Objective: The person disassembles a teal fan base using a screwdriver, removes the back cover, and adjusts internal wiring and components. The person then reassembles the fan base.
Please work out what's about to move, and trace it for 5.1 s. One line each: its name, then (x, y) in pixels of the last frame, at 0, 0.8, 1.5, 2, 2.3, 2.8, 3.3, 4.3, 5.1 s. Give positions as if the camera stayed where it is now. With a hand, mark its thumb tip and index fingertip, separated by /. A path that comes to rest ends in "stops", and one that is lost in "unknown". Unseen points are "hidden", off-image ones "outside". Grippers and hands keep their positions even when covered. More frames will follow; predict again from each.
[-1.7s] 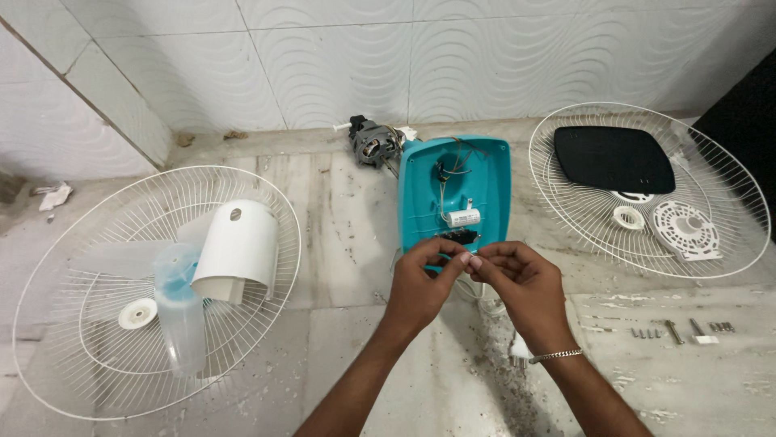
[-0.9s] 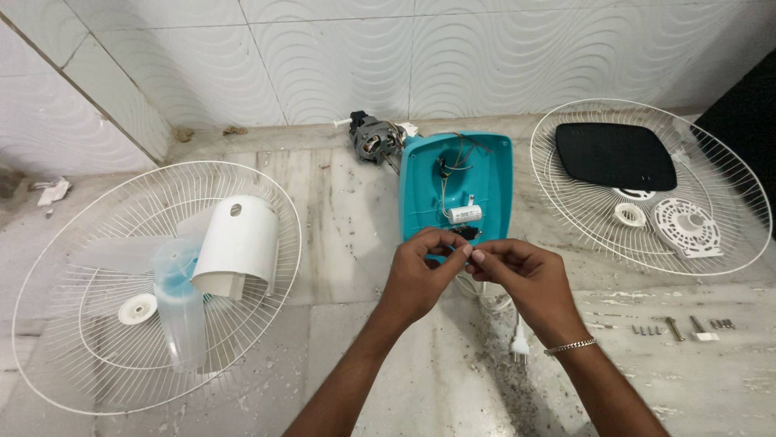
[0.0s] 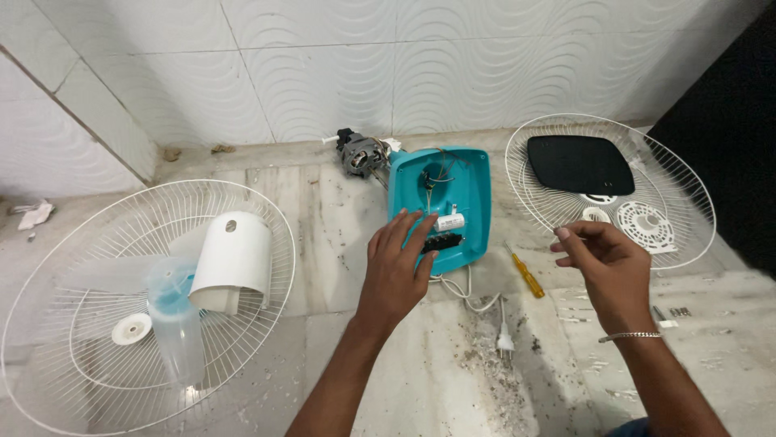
yellow screwdriver: (525, 273) (525, 273) (525, 273) (525, 273) (525, 273) (525, 273) (525, 273) (525, 273) (523, 255)
left hand: (433, 255)/(432, 215) (436, 275)/(436, 241) (437, 273)/(436, 244) (433, 268)/(431, 242) (432, 266)/(431, 241) (430, 264)/(430, 239) (431, 262)/(430, 238) (401, 236)/(394, 216) (400, 256)/(391, 241)
right hand: (563, 237)/(563, 229) (602, 316)/(608, 310) (590, 323)/(600, 321) (625, 312)/(632, 314) (598, 320)/(599, 312) (594, 318)/(603, 314) (588, 321)/(602, 321) (537, 256)/(539, 252) (509, 274)/(523, 277)

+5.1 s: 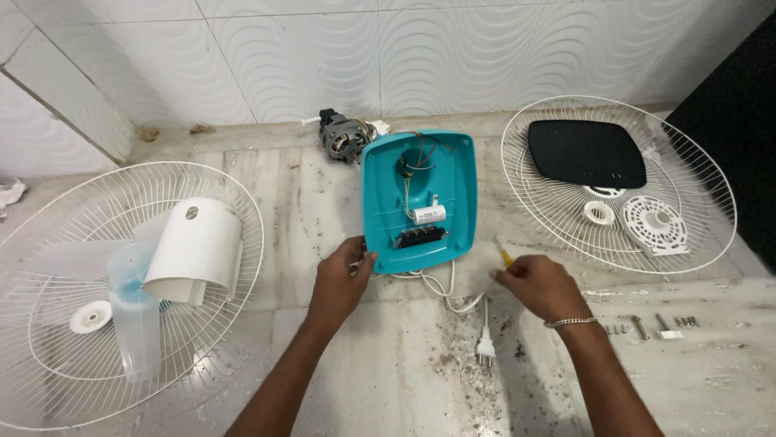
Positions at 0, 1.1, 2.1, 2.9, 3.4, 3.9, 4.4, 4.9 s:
yellow screwdriver: (506, 257) (467, 248) (450, 260) (448, 254) (462, 251) (445, 258) (451, 265) (457, 258)
left hand: (375, 253)/(367, 237) (360, 245)/(335, 220) (377, 278)/(397, 242) (382, 280)/(398, 243) (387, 278)/(398, 243) (386, 277)/(397, 242) (388, 276)/(397, 241) (381, 255)/(373, 240)
right hand: (493, 276)/(508, 280) (471, 266)/(472, 255) (451, 271)/(454, 263) (455, 265)/(452, 252) (464, 259)/(469, 263) (445, 267)/(452, 268) (444, 267)/(451, 259) (452, 262)/(457, 255)

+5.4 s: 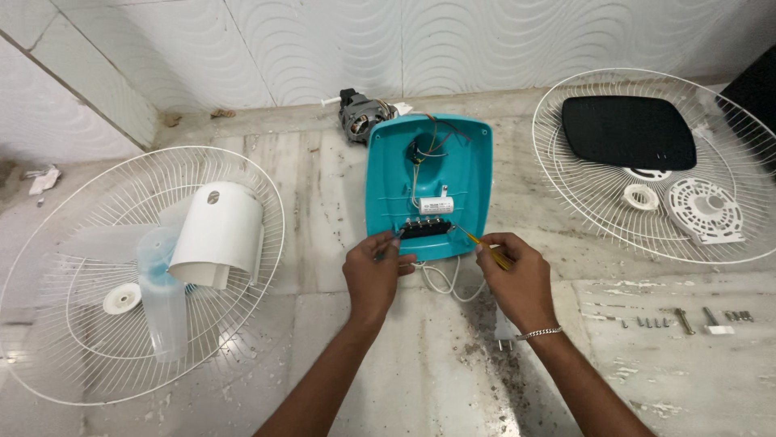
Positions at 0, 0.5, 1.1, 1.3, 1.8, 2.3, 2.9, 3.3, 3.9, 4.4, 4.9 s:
yellow screwdriver: (485, 248) (482, 249) (477, 247) (478, 247) (468, 239) (474, 242) (477, 250) (464, 237) (483, 245) (469, 240) (492, 257)
left hand: (395, 241)/(392, 233) (401, 243)/(395, 225) (399, 246)/(402, 219) (399, 249)/(405, 218) (399, 251)/(406, 219) (402, 252)/(407, 219) stops
right hand: (480, 249)/(482, 243) (480, 256)/(484, 249) (475, 254)/(481, 245) (476, 253)/(481, 249) (475, 254)/(472, 238) (479, 246)/(478, 257) (483, 249)/(468, 262) (474, 258)/(475, 243) (481, 251)/(487, 242) (476, 256)/(472, 239) (475, 256)/(489, 247)

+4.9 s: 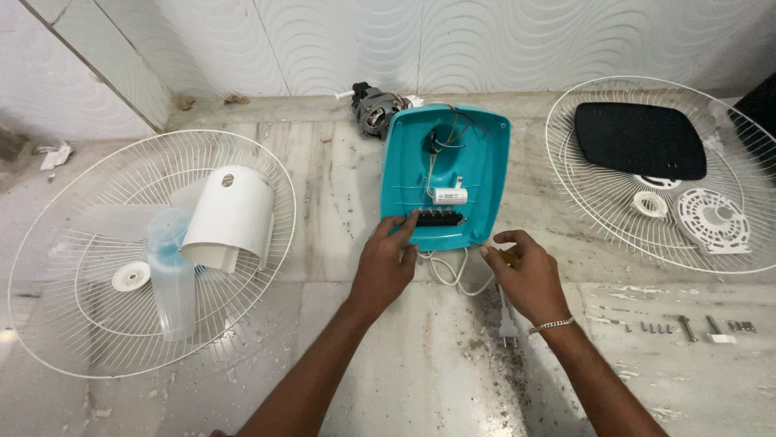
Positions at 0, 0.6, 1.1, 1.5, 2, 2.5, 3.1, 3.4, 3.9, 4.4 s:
yellow screwdriver: (502, 254) (493, 239) (490, 237) (489, 244) (502, 238) (498, 240) stops
right hand: (486, 252)/(499, 244) (506, 245)/(498, 245) (502, 244)/(496, 242) (486, 247)/(491, 236) (504, 243)/(508, 231) (499, 244)/(505, 236) (496, 246)/(500, 237) (493, 246)/(499, 236) stops

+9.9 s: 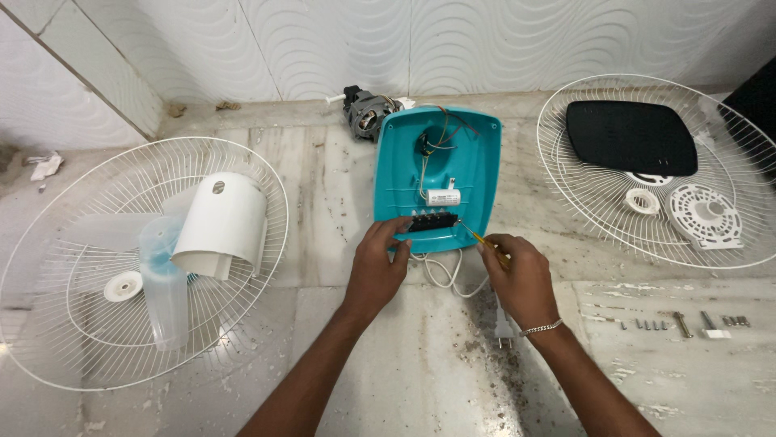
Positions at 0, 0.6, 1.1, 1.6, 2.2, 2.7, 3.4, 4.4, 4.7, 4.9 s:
right hand: (480, 244)/(485, 237) (484, 250)/(490, 244) (485, 254)/(488, 240) (478, 249)/(489, 240) (486, 244)/(483, 253) (487, 252)/(485, 236) (487, 245)/(487, 253) (481, 247)/(488, 234) (481, 244)/(495, 245) (488, 244)/(495, 246)

